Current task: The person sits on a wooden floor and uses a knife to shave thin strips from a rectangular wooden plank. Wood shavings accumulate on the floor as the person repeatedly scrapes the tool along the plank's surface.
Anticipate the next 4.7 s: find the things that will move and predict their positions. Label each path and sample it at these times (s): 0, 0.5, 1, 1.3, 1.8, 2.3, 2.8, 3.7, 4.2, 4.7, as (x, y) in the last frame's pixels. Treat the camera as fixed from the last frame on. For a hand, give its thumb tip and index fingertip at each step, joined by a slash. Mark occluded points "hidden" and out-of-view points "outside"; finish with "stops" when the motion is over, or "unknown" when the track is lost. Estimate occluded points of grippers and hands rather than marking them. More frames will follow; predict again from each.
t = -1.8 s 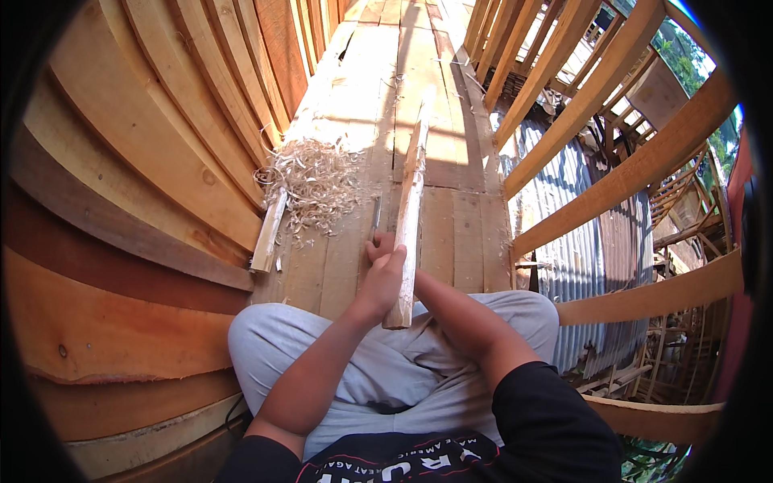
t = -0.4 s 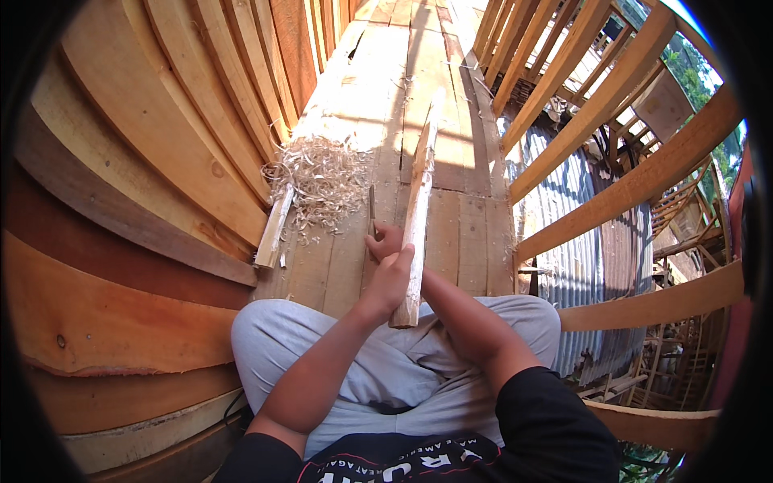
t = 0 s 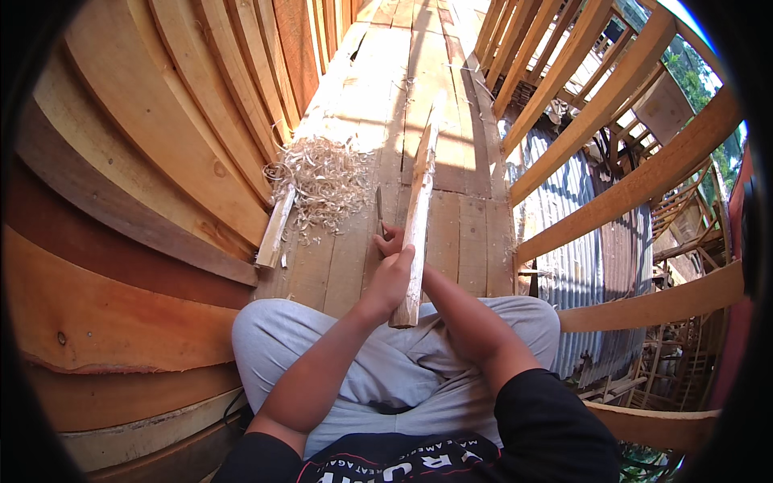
long pale wooden plank: (419, 205) (411, 199) (417, 199) (431, 205) (443, 218) (435, 219) (435, 207) stops
knife with dark handle: (382, 221) (393, 217) (492, 190) (493, 182) (489, 178) (426, 211) (426, 221) (413, 241) (417, 233) (417, 228)
left hand: (406, 245)/(416, 260) (400, 243)/(409, 263) (398, 233)/(397, 269) (402, 241)/(401, 276) (396, 268)/(396, 288) (382, 262)/(393, 279) (394, 239)/(390, 270) (386, 244)/(387, 273) (389, 239)/(390, 269) (385, 242)/(390, 268)
right hand: (371, 239)/(380, 233) (394, 229)/(396, 225) (493, 197)/(491, 196) (496, 192)/(494, 185) (493, 191)/(488, 188) (440, 227)/(441, 214) (436, 226)/(443, 243) (431, 229)/(439, 246) (437, 221)/(444, 238) (438, 219)/(442, 238)

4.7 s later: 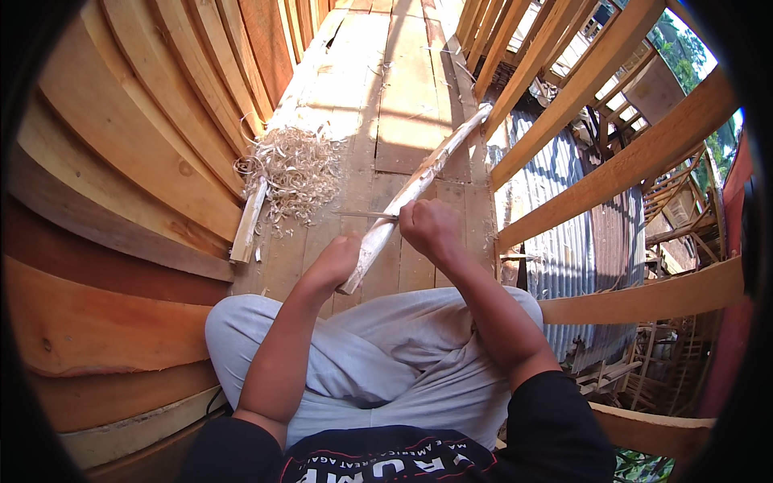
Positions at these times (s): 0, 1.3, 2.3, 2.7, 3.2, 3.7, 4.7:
knife with dark handle: (388, 216) (395, 211) (375, 221) (391, 205) (392, 210) (381, 216) (409, 191)
right hand: (409, 206)/(416, 226) (412, 199)/(421, 219) (405, 206)/(414, 227) (410, 197)/(418, 219) (410, 198)/(419, 220) (414, 198)/(422, 218) (425, 191)/(432, 209)

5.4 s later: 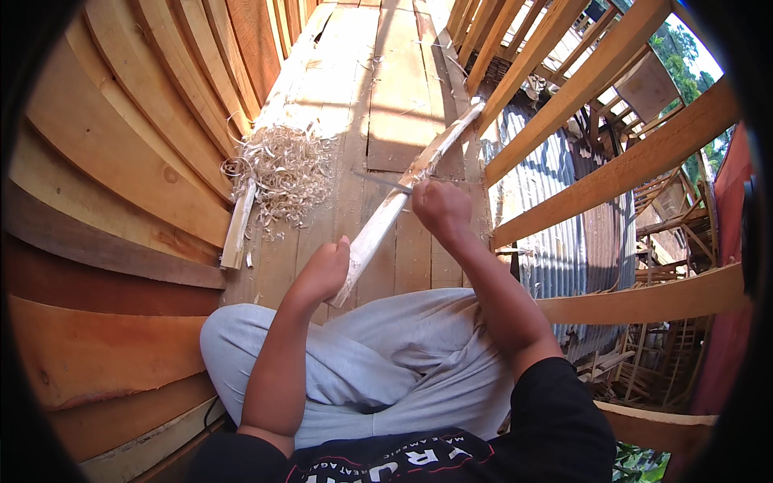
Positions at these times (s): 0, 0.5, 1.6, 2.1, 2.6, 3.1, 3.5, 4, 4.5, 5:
knife with dark handle: (402, 187) (416, 174) (427, 169) (425, 175) (410, 174) (428, 174) (455, 158) (473, 186) (421, 234) (377, 240)
right hand: (425, 184)/(434, 206) (433, 174)/(438, 197) (438, 172)/(442, 188) (438, 168)/(441, 188) (413, 178)/(426, 202) (428, 162)/(445, 189) (457, 153)/(449, 171) (457, 188)/(455, 193) (413, 247)/(414, 253) (390, 249)/(385, 247)

